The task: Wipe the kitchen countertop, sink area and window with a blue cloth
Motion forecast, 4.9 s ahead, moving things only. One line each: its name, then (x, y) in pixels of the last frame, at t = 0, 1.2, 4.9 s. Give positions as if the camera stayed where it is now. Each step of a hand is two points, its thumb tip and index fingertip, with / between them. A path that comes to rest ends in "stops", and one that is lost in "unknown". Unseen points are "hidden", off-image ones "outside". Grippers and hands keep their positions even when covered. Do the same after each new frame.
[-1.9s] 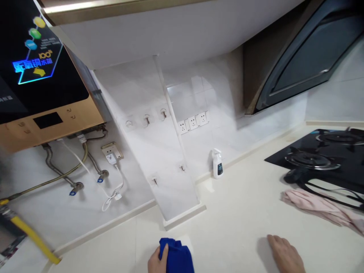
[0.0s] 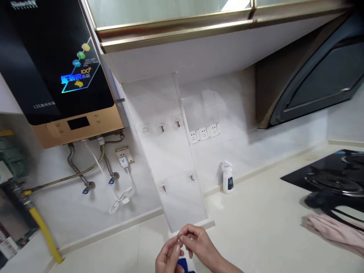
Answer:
small metal hook: (179, 240) (167, 215) (153, 142)
left hand: (178, 245)/(175, 236) (163, 225)/(162, 231) (152, 144)/(149, 144)
right hand: (178, 238)/(179, 241) (189, 254)/(185, 260) unknown

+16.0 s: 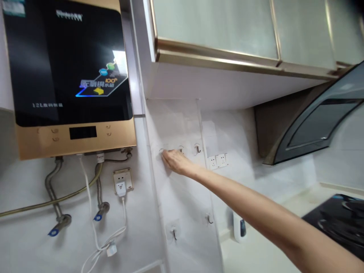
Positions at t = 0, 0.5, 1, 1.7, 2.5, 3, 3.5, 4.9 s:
small metal hook: hidden (166, 154) (167, 153) (171, 153) (173, 152) (171, 151) (169, 150) (169, 155)

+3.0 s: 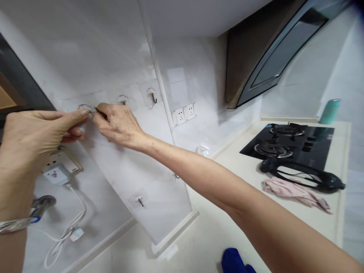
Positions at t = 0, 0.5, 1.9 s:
small metal hook: (101, 113) (97, 113) (99, 120)
left hand: (91, 114)/(78, 117) (88, 115)/(79, 119) (79, 120)/(74, 118)

